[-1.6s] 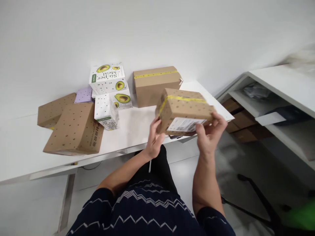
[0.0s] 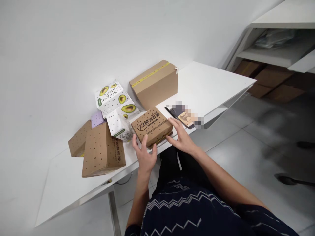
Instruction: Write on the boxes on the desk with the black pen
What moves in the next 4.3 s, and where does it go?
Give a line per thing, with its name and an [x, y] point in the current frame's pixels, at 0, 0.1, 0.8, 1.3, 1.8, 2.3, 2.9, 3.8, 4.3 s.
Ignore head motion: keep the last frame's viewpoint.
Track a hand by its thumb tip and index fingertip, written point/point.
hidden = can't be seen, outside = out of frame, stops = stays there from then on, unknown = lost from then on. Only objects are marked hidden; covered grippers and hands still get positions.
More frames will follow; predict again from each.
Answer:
black pen: [170, 113] [170, 113] [172, 114] [169, 114] [193, 98] [168, 105] [157, 104] [156, 105] [170, 106]
left hand: [154, 145]/[147, 135] [154, 144]/[149, 135] [154, 144]/[149, 136] [155, 144]/[149, 136] [157, 140]/[153, 134] [154, 126]/[155, 128] stops
right hand: [166, 136]/[167, 119] [166, 136]/[164, 122] [174, 119]/[173, 116] [175, 121]/[171, 117] [177, 102]/[179, 104] [155, 110]/[155, 109] [151, 110]/[150, 112] [150, 110]/[150, 112] [166, 111]/[168, 112]

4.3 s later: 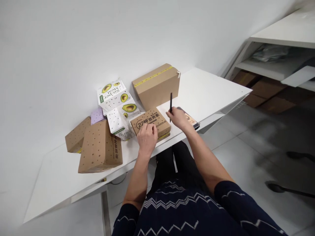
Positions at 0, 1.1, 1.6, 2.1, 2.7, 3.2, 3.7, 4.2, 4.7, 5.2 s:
small dotted brown cardboard box with yellow tape: [151, 126] [151, 127] [144, 125] [158, 120] [158, 120] [158, 120] [146, 125] [150, 126] [151, 128] [159, 128]
smartphone in an illustrated case: [188, 118] [184, 116] [169, 143] [153, 141] [152, 139] [153, 139] [173, 128] [184, 109] [179, 115] [187, 117]
left hand: [153, 126]/[154, 128] [156, 130]/[156, 136] [162, 132]/[165, 135] [146, 148]/[141, 135] [148, 146]/[137, 140] [148, 146]/[137, 136] [159, 130]/[157, 130] [156, 130]/[156, 133] [139, 136]/[137, 133] [146, 144]/[139, 133]
right hand: [167, 112]/[168, 113] [182, 118]/[188, 112] [175, 127]/[156, 132] [159, 129]/[143, 133] [159, 129]/[142, 132] [158, 129]/[142, 132] [178, 119]/[158, 120] [182, 114]/[186, 108] [176, 118]/[181, 111] [177, 130]/[169, 119]

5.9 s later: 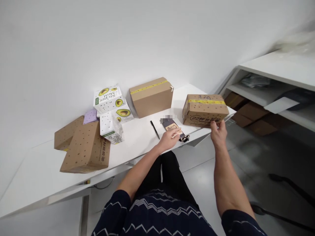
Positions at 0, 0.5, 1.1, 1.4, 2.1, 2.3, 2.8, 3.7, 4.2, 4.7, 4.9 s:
small dotted brown cardboard box with yellow tape: [205, 110] [199, 107] stops
black pen: [155, 130] [155, 130] [156, 132] [159, 132] [158, 128] [158, 126] [158, 127] [163, 135] [159, 116] [150, 122] [152, 123]
white Super Meal avocado box: [111, 127] [109, 129] [122, 135] [136, 137] [143, 137] [139, 131] [138, 131] [143, 138] stops
left hand: [179, 135]/[181, 128] [118, 141]/[109, 137] [116, 139]/[107, 135] [127, 141]/[122, 139] [130, 138]/[130, 134] [129, 140]/[125, 134] [123, 135]/[121, 130] [134, 153]/[129, 145] [139, 138]/[144, 141] [144, 138]/[147, 141] [144, 139]/[147, 141]
right hand: [212, 121]/[212, 119] [166, 124]/[169, 120] [156, 133]/[158, 133] [157, 132]/[161, 132] [158, 130]/[160, 131] [157, 127]/[158, 127] [156, 128]/[158, 128] [161, 134]/[165, 135] [157, 115]/[160, 119] [146, 120]/[146, 122] [145, 124]/[146, 123]

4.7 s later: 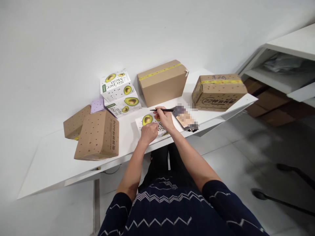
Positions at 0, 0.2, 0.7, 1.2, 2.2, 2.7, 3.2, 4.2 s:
black pen: [162, 110] [164, 111] [164, 106] [162, 107] [161, 107] [167, 105] [170, 113] [167, 117]
left hand: [154, 128]/[158, 131] [154, 128]/[157, 131] [154, 128]/[157, 132] [154, 128]/[157, 132] [154, 128]/[157, 132] [153, 129]/[157, 132] [147, 126]/[150, 129] [132, 130]/[133, 125]
right hand: [158, 108]/[157, 110] [156, 112]/[157, 111] [155, 108]/[156, 110] [155, 110]/[155, 112] [154, 110]/[155, 112] [159, 106]/[159, 108] [169, 118]/[171, 120] [162, 127]/[159, 122]

